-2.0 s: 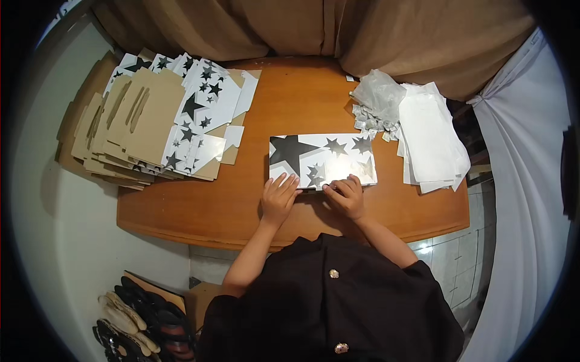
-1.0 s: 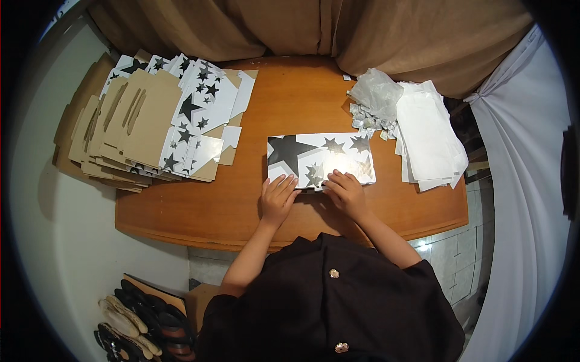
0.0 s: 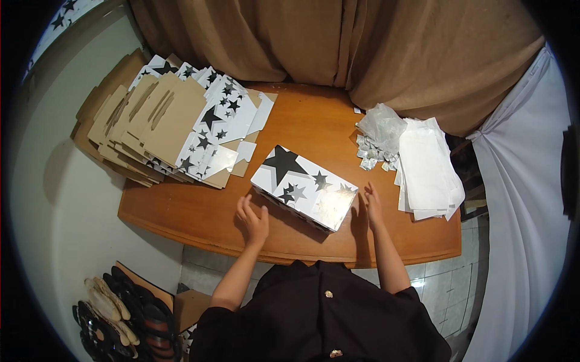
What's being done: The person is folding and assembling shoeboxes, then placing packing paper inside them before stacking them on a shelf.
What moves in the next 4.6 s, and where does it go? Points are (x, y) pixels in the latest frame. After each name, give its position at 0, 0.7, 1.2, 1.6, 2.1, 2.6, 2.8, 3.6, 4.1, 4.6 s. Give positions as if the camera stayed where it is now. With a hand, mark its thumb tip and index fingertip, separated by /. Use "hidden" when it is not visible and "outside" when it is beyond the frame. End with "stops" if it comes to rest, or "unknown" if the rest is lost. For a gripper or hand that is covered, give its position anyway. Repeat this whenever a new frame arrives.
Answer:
white shoebox with black stars: (304, 188) (303, 212) (225, 266) hidden hidden hidden hidden hidden hidden hidden
left hand: (265, 209)/(251, 197) (301, 252)/(294, 238) (275, 328)/(227, 309) unknown
right hand: (368, 192)/(370, 183) (348, 236)/(351, 222) (294, 323)/(352, 262) unknown

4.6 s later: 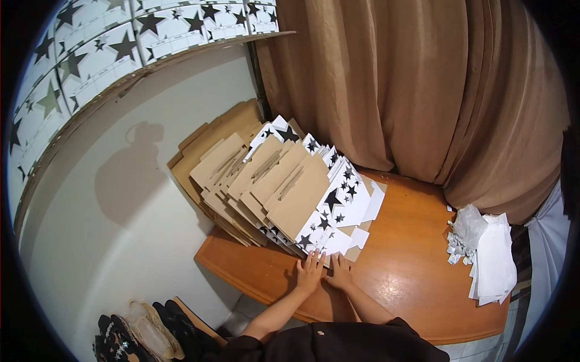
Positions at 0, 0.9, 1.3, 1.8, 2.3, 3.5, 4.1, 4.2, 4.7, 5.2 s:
white shoebox with black stars: (322, 208) (350, 233) (394, 263) (437, 284) (418, 290) (427, 287) (421, 286) stops
left hand: (317, 271)/(323, 254) (329, 240)/(331, 235) (308, 224)/(315, 218) (349, 249)/(364, 237) (337, 278)/(341, 277) (376, 300)/(385, 292) (378, 295)/(378, 272) (378, 295)/(379, 273) (379, 288)/(376, 267) (379, 287)/(380, 280)
right hand: (326, 277)/(334, 256) (404, 281)/(424, 270) (452, 298)/(458, 287) (465, 301)/(463, 295) (458, 278)/(457, 271) (442, 303)/(455, 286) (429, 295)/(455, 281) (434, 294)/(455, 282) (439, 299)/(437, 295) (433, 301)/(438, 291)

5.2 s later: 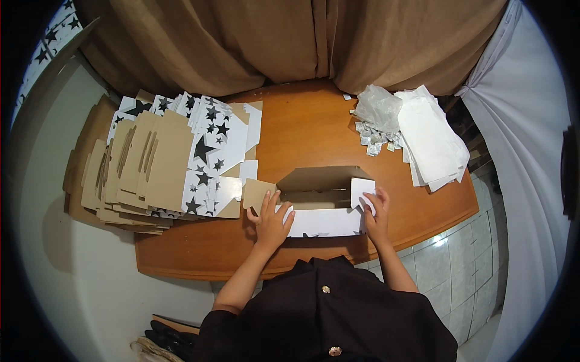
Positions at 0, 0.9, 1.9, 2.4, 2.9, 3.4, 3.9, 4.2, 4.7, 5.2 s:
white shoebox with black stars: (323, 204) (322, 208) (318, 212) (314, 212) (325, 180) (324, 183) (322, 184) (320, 189) (324, 190) (319, 186)
left hand: (292, 215)/(289, 207) (281, 219)/(287, 209) (286, 204)/(277, 186) (258, 190)/(261, 200) (259, 187)/(265, 171) (291, 210)/(294, 193) (316, 210)/(323, 197) (318, 216)/(321, 199) (321, 216)/(325, 199) (315, 214)/(322, 196)
right hand: (366, 208)/(366, 195) (362, 207)/(368, 191) (352, 198)/(357, 186) (373, 182)/(365, 194) (406, 179)/(386, 185) (366, 210)/(369, 191) (331, 215)/(336, 193) (328, 219)/(338, 196) (327, 215)/(331, 195) (404, 177)/(405, 168)

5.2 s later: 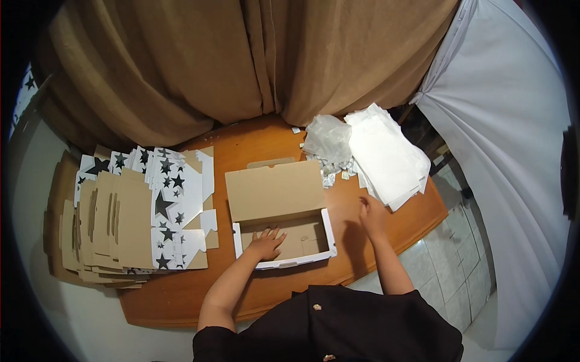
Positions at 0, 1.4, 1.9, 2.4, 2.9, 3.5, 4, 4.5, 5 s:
white packing paper sheet: (389, 155) (288, 226) (287, 223) (295, 235) (295, 234) (291, 236) (296, 233) stops
small silica gel packet: hidden hidden hidden hidden hidden hidden (344, 183) (296, 220) (313, 209)
left hand: (281, 252)/(285, 234) (265, 249)/(258, 252) (291, 243)/(297, 232) (294, 248)/(304, 238) (300, 245)/(309, 235) (280, 261)/(280, 251) (277, 237)/(281, 226) (293, 254)/(290, 251) (298, 240)/(296, 238)
right hand: (363, 206)/(362, 196) (321, 269)/(311, 257) (314, 268)/(309, 260) (319, 262)/(314, 253) (354, 198)/(352, 192) (330, 190)/(332, 183) (347, 185)/(347, 182) (301, 212)/(299, 213) (314, 204)/(313, 212)

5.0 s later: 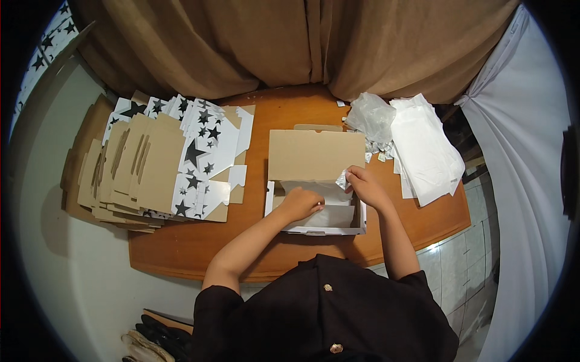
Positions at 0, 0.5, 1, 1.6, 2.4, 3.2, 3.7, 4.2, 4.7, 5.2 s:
white shoebox with black stars: (316, 186) (316, 186) (316, 186) (316, 186) (316, 186) (315, 189) (317, 197) (312, 198) (312, 198) (317, 187)
small silica gel packet: (343, 180) (354, 188) (321, 196) (333, 186) (348, 171) (318, 215) hidden hidden hidden hidden
left hand: (321, 210)/(320, 207) (310, 193)/(314, 188) (310, 224)/(312, 213) (319, 193)/(317, 191) (308, 224)/(315, 211) (290, 236)/(291, 225) (306, 231)/(308, 221) (297, 239)/(296, 229) (288, 226)/(287, 214) (295, 217)/(296, 206)
right hand: (346, 176)/(343, 183) (361, 185)/(358, 185) (329, 193)/(325, 189) (345, 197)/(368, 159) (352, 190)/(352, 164) (369, 154)/(382, 149) (344, 207)/(377, 180) (336, 225)/(349, 210) (331, 230)/(331, 222) (327, 222)/(326, 216)

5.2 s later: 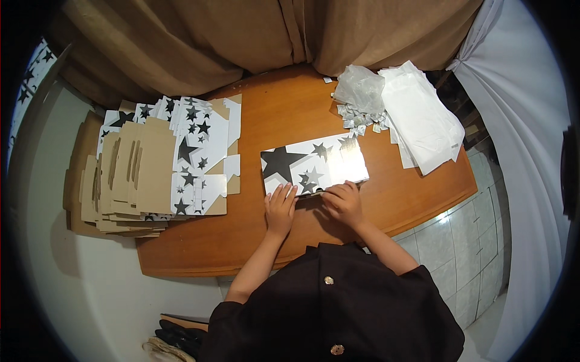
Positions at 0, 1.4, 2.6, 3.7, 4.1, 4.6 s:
white shoebox with black stars: (314, 166) (303, 173) (227, 170) hidden hidden hidden
left hand: (295, 200)/(294, 188) (266, 196)/(274, 188) (251, 251)/(228, 218) unknown
right hand: (328, 201)/(326, 194) (340, 183)/(337, 182) (305, 206)/(311, 178) unknown

